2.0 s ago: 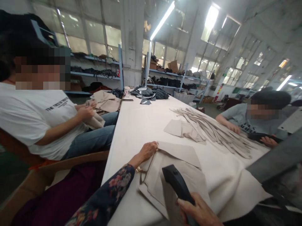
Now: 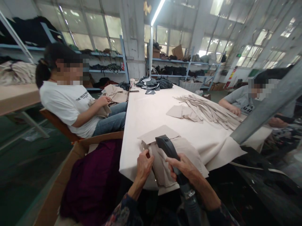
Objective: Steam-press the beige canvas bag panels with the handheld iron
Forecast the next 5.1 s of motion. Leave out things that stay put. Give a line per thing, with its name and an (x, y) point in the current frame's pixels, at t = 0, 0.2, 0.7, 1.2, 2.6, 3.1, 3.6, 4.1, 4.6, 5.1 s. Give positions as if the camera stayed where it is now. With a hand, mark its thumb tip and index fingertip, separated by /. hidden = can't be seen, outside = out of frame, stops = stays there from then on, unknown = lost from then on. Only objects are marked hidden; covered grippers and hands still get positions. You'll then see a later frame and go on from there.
black handheld iron with hose: (172, 155) (182, 160) (219, 191) (210, 173) (192, 160) (198, 159) (197, 153) (181, 157) (174, 149) (175, 144)
beige canvas bag panel with rounded end: (166, 157) (162, 158) (160, 143) (166, 151) (159, 154) (160, 155) (160, 154) (157, 155) (154, 154) (153, 150)
left hand: (154, 155)/(151, 159) (152, 152)/(153, 150) (157, 127)/(164, 120) (169, 141)/(175, 134) (159, 154)/(165, 151) (157, 153)/(164, 151) (154, 152)/(161, 147) (151, 150)/(158, 146) (148, 150)/(154, 147) (138, 133)/(139, 134)
right hand: (167, 158)/(170, 169) (177, 168)/(182, 178) (225, 223)/(213, 206) (217, 196)/(204, 189) (200, 176)/(193, 175) (203, 177)/(195, 174) (203, 169)/(194, 167) (187, 177)/(180, 174) (177, 165)/(173, 163) (178, 154)/(175, 155)

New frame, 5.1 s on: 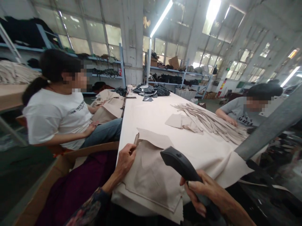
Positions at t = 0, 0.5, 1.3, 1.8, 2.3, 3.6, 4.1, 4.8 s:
black handheld iron with hose: (183, 168) (190, 170) (199, 159) (215, 168) (201, 188) (177, 152) (176, 164) (175, 157)
beige canvas bag panel with rounded end: (155, 171) (149, 156) (155, 149) (144, 130) (139, 160) (134, 159) stops
left hand: (136, 149)/(138, 149) (138, 139)/(139, 140) (150, 152)/(154, 156) (146, 138)/(149, 138) (157, 171)/(158, 174) (154, 169)/(162, 168) (154, 169)/(162, 168) (152, 167)/(158, 166)
right hand: (189, 183)/(184, 182) (196, 184)/(189, 186) (201, 176)/(194, 174) (215, 178)/(208, 179) (200, 199)/(202, 212) (172, 155)/(174, 162) (172, 165)/(173, 172) (171, 159)/(173, 167)

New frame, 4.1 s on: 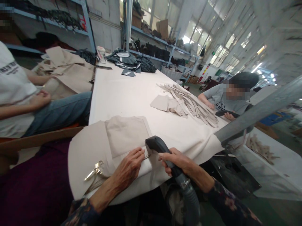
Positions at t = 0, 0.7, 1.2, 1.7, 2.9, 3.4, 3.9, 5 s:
black handheld iron with hose: (164, 153) (165, 146) (130, 169) (107, 173) (142, 162) (125, 169) (116, 160) (117, 174)
beige canvas bag panel with rounded end: (111, 151) (114, 152) (112, 148) (105, 149) (110, 147) (109, 146) (108, 146) (114, 147)
left hand: (139, 160)/(147, 157) (136, 159)/(144, 157) (92, 176)/(96, 171) (85, 184)/(90, 183) (100, 163)/(102, 167) (87, 177)/(92, 181) (83, 179)/(89, 178) (83, 181)/(88, 181)
right hand: (160, 156)/(160, 161) (160, 149)/(161, 156) (129, 189)/(136, 190) (104, 189)/(116, 197) (140, 176)/(144, 175) (124, 184)/(136, 185) (116, 173)/(126, 175) (113, 187)/(124, 190)

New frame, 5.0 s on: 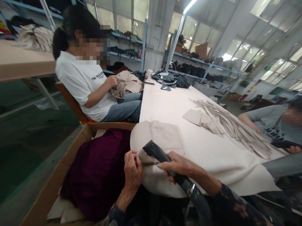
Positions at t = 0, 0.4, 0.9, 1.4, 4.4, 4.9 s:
black handheld iron with hose: (163, 159) (179, 153) (186, 165) (173, 165) hidden hidden
beige canvas bag panel with rounded end: (157, 141) (159, 144) (176, 136) (173, 133) hidden (162, 97)
beige canvas bag panel with zipper pocket: (202, 121) (202, 121) (202, 121) (202, 121) (202, 121) (185, 152)
left hand: (137, 157)/(139, 159) (153, 142)/(147, 146) (149, 138)/(146, 142) (151, 141)/(151, 143) (194, 124)/(193, 126) (171, 169)/(174, 168)
right hand: (160, 166)/(166, 172) (172, 158)/(179, 168) (185, 178)/(185, 183) (170, 174)/(174, 180) unknown

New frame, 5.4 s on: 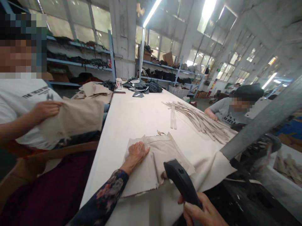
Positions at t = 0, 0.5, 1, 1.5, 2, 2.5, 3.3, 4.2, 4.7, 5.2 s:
black handheld iron with hose: (184, 183) (184, 183) (154, 168) (145, 159) (158, 158) (150, 170) (154, 159) (190, 170) (181, 151) (181, 151)
beige canvas bag panel with zipper pocket: (153, 162) (154, 162) (152, 170) (150, 177) (151, 177) (158, 183) (154, 187) (152, 177) (152, 174) (151, 178)
left hand: (149, 146)/(142, 146) (142, 146)/(144, 142) (134, 154)/(138, 142) (132, 154)/(137, 143) (130, 158)/(124, 153) (138, 158)/(141, 154) (137, 165)/(141, 149) (149, 154)/(142, 153) (148, 156)/(146, 151) (142, 156)/(143, 153)
right hand: (184, 197)/(180, 199) (182, 197)/(179, 197) (148, 177)/(153, 187) (140, 163)/(141, 169) (152, 161)/(155, 171) (143, 172)/(144, 177) (147, 160)/(148, 165) (184, 168)/(186, 174) (175, 148)/(177, 155) (175, 146)/(177, 153)

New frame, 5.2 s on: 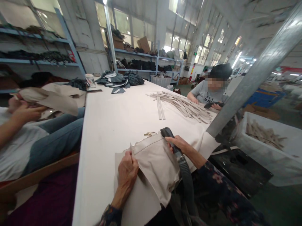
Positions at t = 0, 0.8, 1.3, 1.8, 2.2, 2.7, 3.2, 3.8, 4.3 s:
black handheld iron with hose: (172, 141) (152, 150) (169, 165) (185, 167) (187, 172) (163, 184) (164, 173) (159, 182) (160, 161)
beige canvas bag panel with zipper pocket: (147, 175) (145, 179) (153, 173) (86, 143) (113, 172) (109, 177) (107, 174) (108, 175) (111, 176)
left hand: (134, 156)/(134, 152) (128, 159)/(129, 156) (123, 171)/(123, 168) (82, 112)/(89, 111) (135, 186)/(139, 184) (136, 185)/(141, 179) (135, 186)/(140, 181) (135, 185)/(140, 179) (120, 160)/(123, 158)
right hand: (165, 137)/(169, 144) (145, 154)/(150, 161) (167, 174)/(170, 184) (184, 182)/(182, 186) (187, 188)/(191, 200) (159, 197)/(167, 209) (162, 185)/(166, 191) (154, 192)/(163, 204) (157, 171)/(159, 175)

